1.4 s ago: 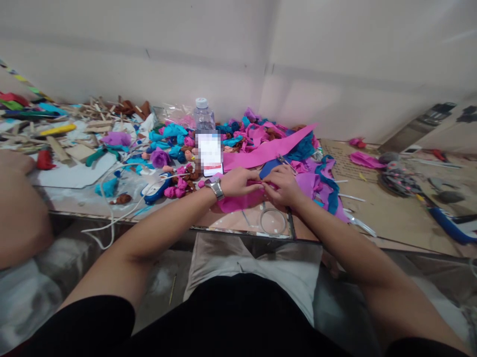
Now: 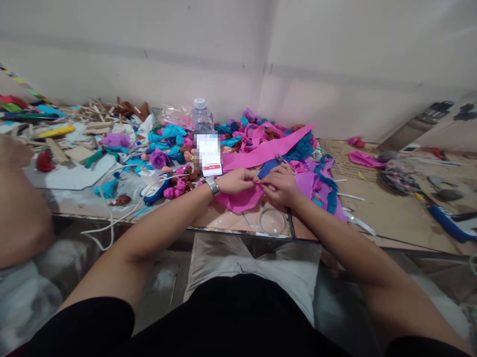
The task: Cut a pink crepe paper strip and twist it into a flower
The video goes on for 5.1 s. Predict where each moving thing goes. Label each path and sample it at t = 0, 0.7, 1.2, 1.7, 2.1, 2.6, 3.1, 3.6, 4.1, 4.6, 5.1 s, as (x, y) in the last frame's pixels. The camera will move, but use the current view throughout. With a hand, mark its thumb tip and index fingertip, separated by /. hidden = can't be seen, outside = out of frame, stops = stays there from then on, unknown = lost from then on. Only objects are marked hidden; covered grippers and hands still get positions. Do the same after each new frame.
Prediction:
left hand: (255, 186)/(256, 190) (261, 182)/(254, 188) (261, 182)/(256, 186) (258, 180)/(258, 180) stops

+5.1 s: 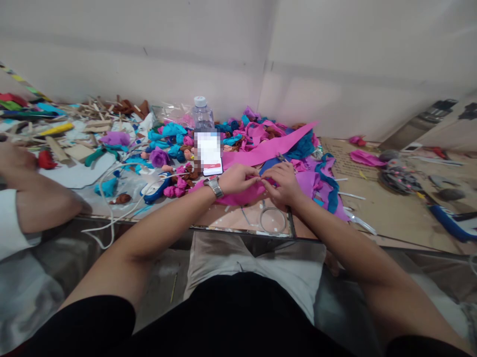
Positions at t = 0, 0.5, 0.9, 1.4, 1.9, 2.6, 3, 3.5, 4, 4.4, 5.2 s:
pink crepe paper strip: (243, 197) (242, 198) (241, 197) (241, 198) (242, 199) (243, 198) (247, 196) (248, 196) (248, 195) (250, 181) (253, 185)
left hand: (261, 179)/(260, 181) (259, 181)/(260, 184) (256, 180)/(257, 184) (263, 179)/(256, 185) (261, 179)/(259, 182) (260, 179)/(260, 179) (261, 179)/(260, 181) (260, 180)/(261, 179) (258, 180)/(260, 180) (254, 168)/(253, 171) (255, 175)/(255, 175)
right hand: (262, 181)/(262, 180) (262, 179)/(262, 180) (262, 181)/(261, 182) (262, 181)/(262, 181) (261, 180)/(261, 180) (261, 179)/(262, 179) (263, 180)/(262, 180) (262, 180)/(262, 179) (262, 180)/(261, 180) (280, 169)/(278, 162) (284, 169)/(277, 163)

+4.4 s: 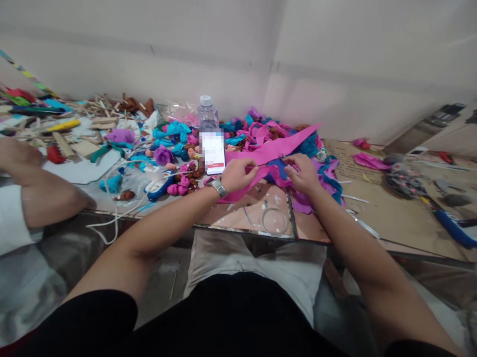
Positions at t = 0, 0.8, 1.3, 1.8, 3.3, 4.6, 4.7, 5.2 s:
pink crepe paper strip: (253, 181) (255, 185) (255, 186) (256, 185) (250, 195) (244, 196) (244, 196) (248, 198)
left hand: (258, 168)/(256, 171) (259, 175)/(258, 175) (258, 176)/(259, 175) (257, 175)/(259, 175) (264, 183)/(261, 185) (264, 180)/(256, 186) (264, 180)/(256, 186) (260, 180)/(259, 183)
right hand: (284, 170)/(282, 162) (288, 170)/(281, 164) (277, 174)/(271, 172) (276, 175)/(270, 173) (264, 182)/(264, 182) stops

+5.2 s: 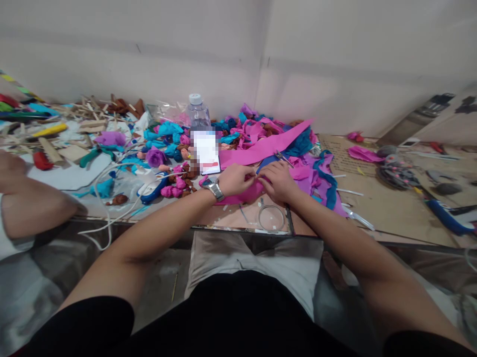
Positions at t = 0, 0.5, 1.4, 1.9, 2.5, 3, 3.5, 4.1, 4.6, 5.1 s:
pink crepe paper strip: (244, 196) (246, 195) (247, 194) (247, 194) (247, 193) (246, 195) (242, 193) (236, 199) stops

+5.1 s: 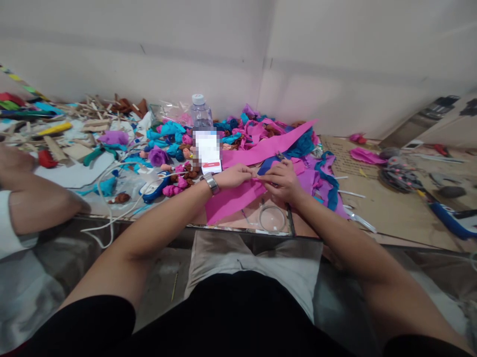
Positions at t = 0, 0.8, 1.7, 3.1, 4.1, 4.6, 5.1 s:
pink crepe paper strip: (235, 200) (234, 201) (235, 200) (245, 198) (240, 198) stops

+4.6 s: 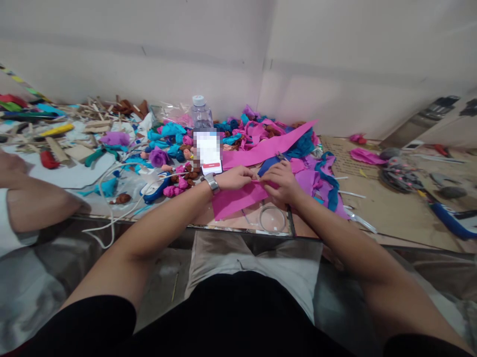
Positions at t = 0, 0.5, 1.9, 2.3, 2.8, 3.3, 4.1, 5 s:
pink crepe paper strip: (238, 200) (238, 200) (237, 199) (237, 198) (237, 197) (238, 198) (247, 194) (250, 194)
left hand: (250, 183)/(255, 187) (259, 181)/(255, 187) (260, 179)/(255, 184) (260, 179)/(255, 184) (260, 179)/(255, 184) (259, 181)/(257, 184) (260, 179)/(260, 180) (260, 181)/(261, 181)

